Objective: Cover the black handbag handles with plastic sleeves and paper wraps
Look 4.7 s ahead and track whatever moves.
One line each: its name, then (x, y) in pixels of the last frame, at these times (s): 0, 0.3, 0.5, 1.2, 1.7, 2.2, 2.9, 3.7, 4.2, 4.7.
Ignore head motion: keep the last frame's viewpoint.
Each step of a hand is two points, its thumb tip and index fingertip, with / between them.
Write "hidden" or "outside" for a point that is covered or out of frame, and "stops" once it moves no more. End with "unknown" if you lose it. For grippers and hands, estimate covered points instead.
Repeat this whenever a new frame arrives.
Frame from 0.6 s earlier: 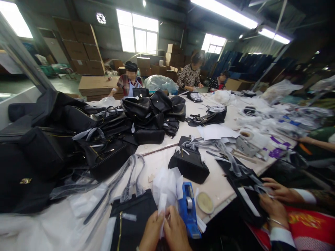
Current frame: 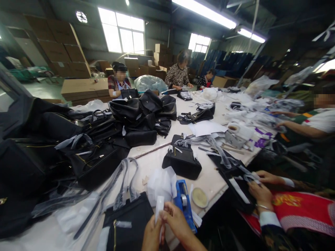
white paper wrap: (159, 211) (160, 211) (161, 210) (165, 215) (162, 216) (162, 216) (161, 215) (162, 216) (162, 218) (163, 221)
left hand: (163, 214)/(166, 219) (164, 214)/(166, 222) (166, 214)/(168, 220) (169, 217)/(170, 225) (167, 218)/(166, 225) (167, 218)/(166, 227) (165, 216)/(166, 225) (163, 217)/(166, 226) (164, 219)/(166, 227) (165, 221)/(168, 228)
right hand: (162, 211)/(161, 209) (162, 207)/(164, 215) (164, 204)/(165, 214) (166, 201)/(169, 213) (195, 213)/(194, 218) (195, 225)/(196, 234) (196, 234)/(197, 243) (195, 235)/(197, 242) unknown

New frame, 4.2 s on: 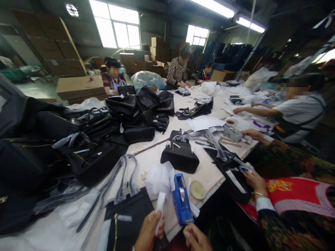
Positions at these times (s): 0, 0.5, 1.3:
left hand: (161, 210)/(163, 218) (162, 212)/(166, 219) (154, 208)/(159, 217)

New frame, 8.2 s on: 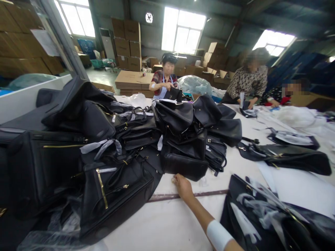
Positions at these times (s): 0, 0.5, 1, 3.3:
small yellowish tape roll: (174, 180) (176, 183) outside outside
right hand: (176, 180)/(175, 179) (179, 184)/(176, 184) outside outside

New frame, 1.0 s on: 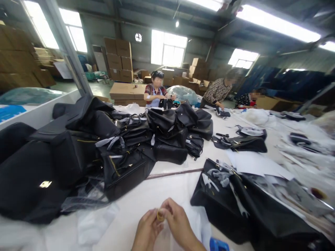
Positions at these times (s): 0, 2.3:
small yellowish tape roll: (160, 216) (185, 208)
left hand: (160, 211)/(160, 215) (185, 206)/(183, 210)
right hand: (164, 213)/(162, 216) (196, 213)/(192, 212)

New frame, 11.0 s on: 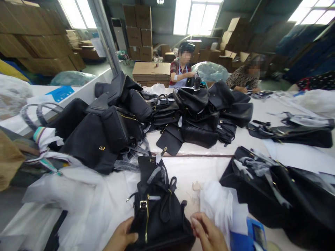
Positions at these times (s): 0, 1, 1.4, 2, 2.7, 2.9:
black handbag with gold zipper and buckle: (160, 216) (157, 195) (160, 183) (164, 178) (165, 173) (167, 176)
left hand: (141, 233)/(146, 220) (165, 189)/(167, 190) (167, 181)/(168, 182) (169, 175)/(167, 179) (169, 173)/(170, 175) (175, 171)/(177, 176)
right hand: (194, 221)/(191, 223) (177, 199)/(174, 198) (180, 185)/(175, 183) (188, 167)/(185, 169) (186, 163)/(184, 163) (181, 184)/(181, 180)

